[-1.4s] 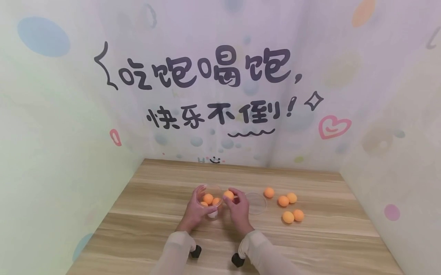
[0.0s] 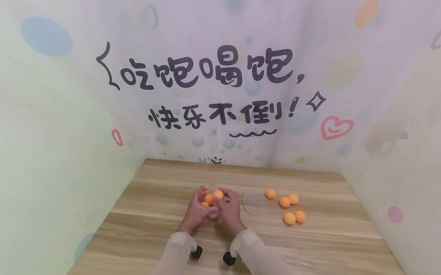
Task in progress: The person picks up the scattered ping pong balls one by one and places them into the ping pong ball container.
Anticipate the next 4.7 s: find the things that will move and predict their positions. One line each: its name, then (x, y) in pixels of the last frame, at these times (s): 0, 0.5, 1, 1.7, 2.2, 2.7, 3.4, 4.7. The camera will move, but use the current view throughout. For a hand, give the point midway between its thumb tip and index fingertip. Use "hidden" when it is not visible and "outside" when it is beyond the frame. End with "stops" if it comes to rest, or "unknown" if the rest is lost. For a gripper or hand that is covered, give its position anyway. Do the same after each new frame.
orange ping pong ball: (218, 196) (210, 200) stops
right hand: (216, 192) (217, 192) (217, 192) (222, 198) (225, 201) (232, 201) (238, 202) (246, 196)

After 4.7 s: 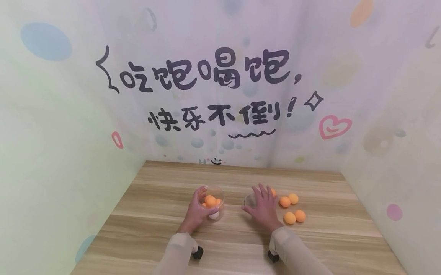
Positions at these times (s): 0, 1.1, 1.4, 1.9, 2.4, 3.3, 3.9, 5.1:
orange ping pong ball: (272, 193) hidden hidden hidden hidden hidden (262, 194) (255, 195)
right hand: (246, 196) (250, 193) (250, 194) (252, 193) (253, 194) (255, 195) (256, 193) (251, 194)

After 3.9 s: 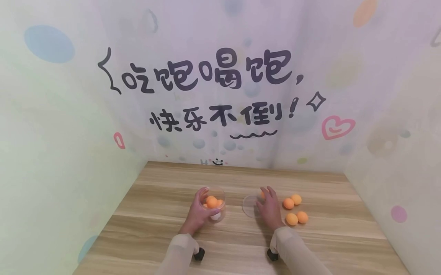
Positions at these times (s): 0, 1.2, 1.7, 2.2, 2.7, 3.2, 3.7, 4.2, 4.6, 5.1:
orange ping pong ball: (263, 196) (256, 196) (251, 198) (247, 197) (240, 196) (233, 194) (227, 196) (221, 195) (219, 197) (219, 199)
right hand: (258, 194) (252, 195) (247, 197) (244, 196) (238, 196) (231, 193) (225, 193) (219, 193) stops

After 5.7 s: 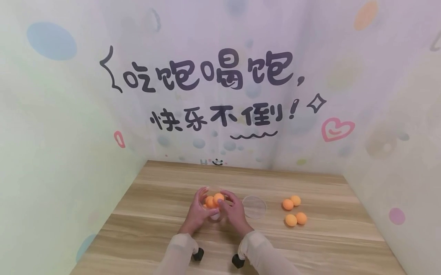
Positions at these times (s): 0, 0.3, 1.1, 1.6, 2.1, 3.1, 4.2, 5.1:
right hand: (219, 194) (219, 195) (217, 196) (221, 198) (229, 203) (238, 211) (257, 218) (265, 216)

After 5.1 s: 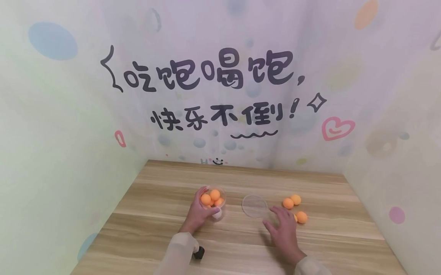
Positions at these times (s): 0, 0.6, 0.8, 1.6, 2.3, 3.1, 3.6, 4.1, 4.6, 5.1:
yellow-orange ping pong ball: (292, 218) hidden hidden hidden (272, 222) (262, 220) (255, 220) (252, 219) (243, 217) (238, 212)
right hand: (266, 215) (271, 213) (271, 213) (270, 217) (267, 220) (256, 217) (250, 216) (246, 216) (238, 214) (233, 209)

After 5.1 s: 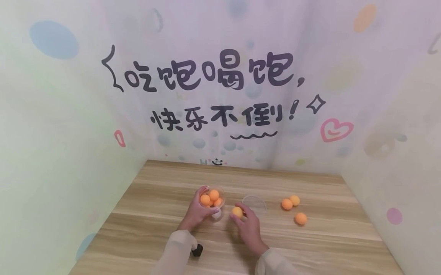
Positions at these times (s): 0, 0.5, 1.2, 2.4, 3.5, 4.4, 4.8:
yellow-orange ping pong ball: (237, 212) (230, 206) (222, 199) (210, 206) stops
right hand: (232, 209) (225, 203) (219, 194) (218, 201) (231, 206) (236, 207) (239, 206)

